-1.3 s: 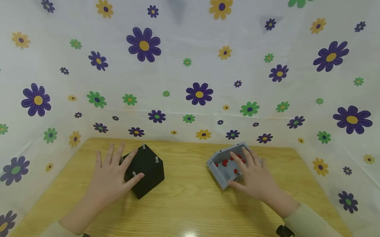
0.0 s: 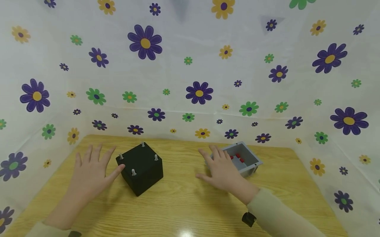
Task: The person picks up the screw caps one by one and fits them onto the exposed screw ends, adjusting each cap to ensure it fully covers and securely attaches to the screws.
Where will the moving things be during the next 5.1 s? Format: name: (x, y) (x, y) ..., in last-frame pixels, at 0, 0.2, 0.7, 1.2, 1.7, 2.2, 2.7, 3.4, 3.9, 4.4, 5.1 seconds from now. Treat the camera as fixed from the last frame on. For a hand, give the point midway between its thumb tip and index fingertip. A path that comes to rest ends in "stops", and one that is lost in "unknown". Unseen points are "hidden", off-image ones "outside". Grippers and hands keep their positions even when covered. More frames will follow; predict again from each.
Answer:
black box with four screws: (141, 169) (141, 169) (141, 169) (141, 169) (141, 169) (141, 169) (141, 168) (146, 170) (150, 170) (153, 171) (159, 171)
left hand: (119, 153) (118, 154) (119, 156) (119, 158) (120, 158) (122, 159) (123, 159) (128, 159) (132, 159) (135, 158) (140, 157)
right hand: (192, 159) (187, 159) (177, 159) (166, 160) (158, 159) (154, 161) (153, 161) (156, 160) (160, 161) (163, 161) (169, 162)

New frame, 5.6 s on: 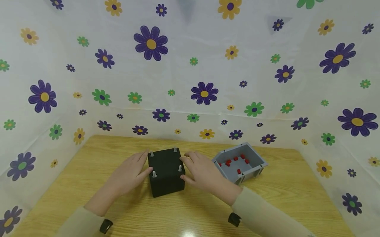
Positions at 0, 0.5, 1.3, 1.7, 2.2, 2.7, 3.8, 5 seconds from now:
black box with four screws: (166, 172) (169, 172) (173, 173) (174, 173) (176, 174) stops
left hand: (148, 156) (152, 155) (157, 155) (159, 156) (161, 156) (162, 157) (165, 151) (190, 149)
right hand: (176, 164) (178, 165) (182, 168) (184, 169) (185, 171) (187, 172) (196, 169) (216, 167)

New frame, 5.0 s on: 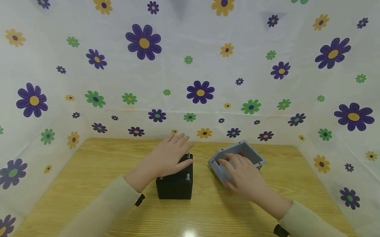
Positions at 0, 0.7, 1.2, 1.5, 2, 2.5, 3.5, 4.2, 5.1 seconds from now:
left hand: (188, 150) (201, 152) (208, 155) (212, 156) (218, 156) (222, 157) (223, 157) (220, 156) (217, 161)
right hand: (214, 167) (224, 166) (231, 166) (234, 166) (239, 166) (241, 166) (244, 167) (245, 168) (242, 167)

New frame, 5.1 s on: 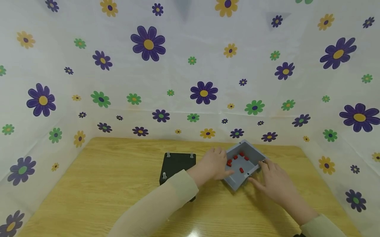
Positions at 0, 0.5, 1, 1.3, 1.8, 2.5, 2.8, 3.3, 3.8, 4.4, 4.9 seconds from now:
gray plastic bin of red caps: (241, 165) (241, 165) (240, 166) (239, 167) (237, 169) (235, 172) (233, 174) (232, 176) (231, 177) stops
left hand: (221, 161) (220, 164) (218, 166) (216, 170) (214, 175) (212, 183) (211, 185) (210, 189) (209, 192) stops
right hand: (245, 167) (243, 167) (242, 166) (241, 166) (241, 167) (240, 169) (239, 169) (238, 170) (236, 171) stops

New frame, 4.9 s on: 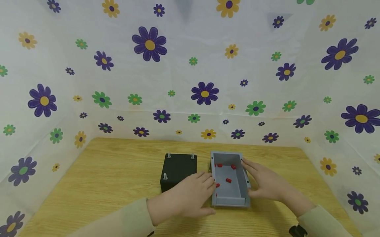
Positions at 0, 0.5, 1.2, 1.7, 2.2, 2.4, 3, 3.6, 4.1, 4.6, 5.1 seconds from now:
left hand: (209, 192) (209, 183) (203, 169) (196, 165) (188, 160) (184, 157) (174, 150) (167, 151) (164, 155) stops

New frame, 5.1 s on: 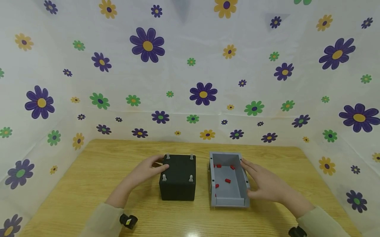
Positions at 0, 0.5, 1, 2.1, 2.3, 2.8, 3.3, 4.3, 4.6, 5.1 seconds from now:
right hand: (234, 173) (234, 173) (234, 173) (234, 172) (234, 172) (232, 171) (231, 169) (225, 171) (223, 172) (221, 174)

